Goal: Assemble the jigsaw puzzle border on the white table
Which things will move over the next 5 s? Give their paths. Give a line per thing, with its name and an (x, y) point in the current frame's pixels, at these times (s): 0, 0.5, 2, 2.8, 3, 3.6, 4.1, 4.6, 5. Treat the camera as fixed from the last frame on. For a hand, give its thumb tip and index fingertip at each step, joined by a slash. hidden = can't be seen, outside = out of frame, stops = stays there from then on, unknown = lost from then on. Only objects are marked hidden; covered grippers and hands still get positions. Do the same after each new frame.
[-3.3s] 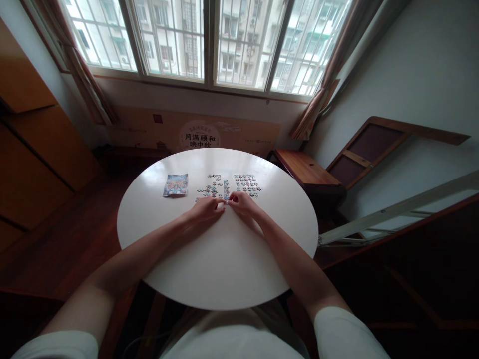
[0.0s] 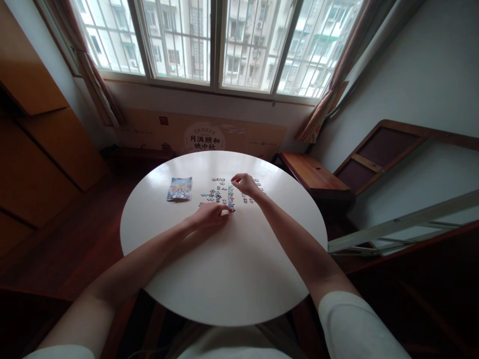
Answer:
dark jigsaw piece: (223, 181) (223, 181) (226, 178) (235, 192) (237, 202) (237, 207) stops
right hand: (233, 183)/(230, 183) (226, 181)/(222, 179) (227, 181)/(225, 177) (236, 194)/(233, 193) (237, 202)/(236, 203) (239, 206)/(235, 205) (238, 206)/(237, 206) (238, 206)/(235, 206) (236, 208)/(233, 208)

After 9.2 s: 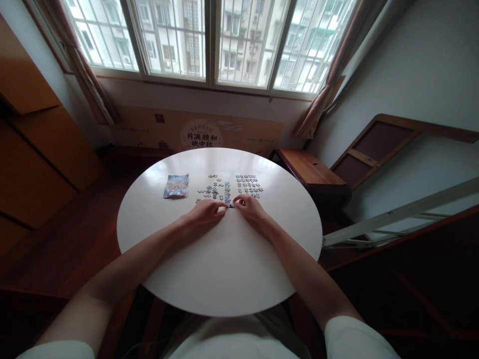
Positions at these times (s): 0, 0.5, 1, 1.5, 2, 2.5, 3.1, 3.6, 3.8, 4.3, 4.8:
dark jigsaw piece: hidden hidden hidden (216, 190) (216, 190) (216, 190) (217, 192) (215, 189) (223, 187) (239, 198) (236, 205)
right hand: (237, 204)/(234, 204) (237, 204)/(234, 203) (237, 204)/(234, 204) (237, 204)/(234, 204) (237, 204)/(234, 204) (228, 191)/(225, 191) (218, 194)/(217, 194) (218, 191)/(215, 189) (225, 189)/(220, 187) (239, 197)/(235, 194) (238, 206)/(237, 206)

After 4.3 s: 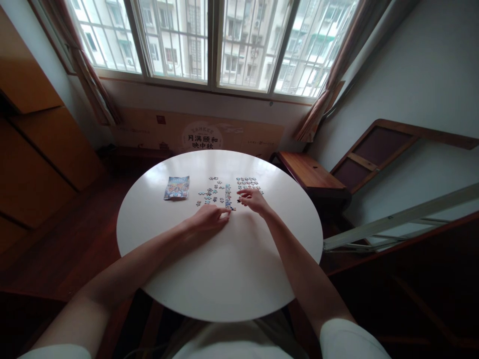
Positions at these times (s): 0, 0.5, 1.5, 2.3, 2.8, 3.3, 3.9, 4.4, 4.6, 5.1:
dark jigsaw piece: (239, 200) (237, 207) stops
right hand: (239, 200)/(236, 196) (238, 208)/(237, 208) stops

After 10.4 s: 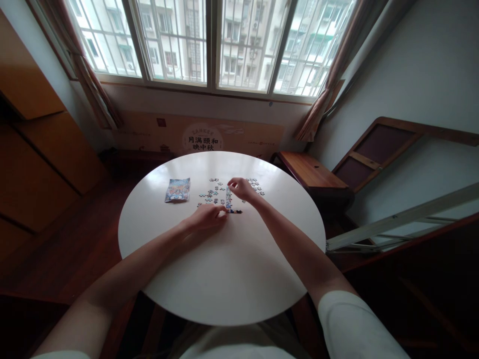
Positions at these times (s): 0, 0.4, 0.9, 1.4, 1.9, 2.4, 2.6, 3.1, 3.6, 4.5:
dark jigsaw piece: (216, 179) (216, 179) (217, 180) (216, 177) (233, 180) (243, 194) (243, 201) (244, 210) stops
right hand: (230, 187)/(227, 187) (221, 180)/(219, 178) (215, 181)/(216, 180) (217, 178)/(215, 175) (232, 182)/(231, 180) (243, 197)/(241, 195) (243, 205)/(240, 202) (243, 211)/(243, 210) stops

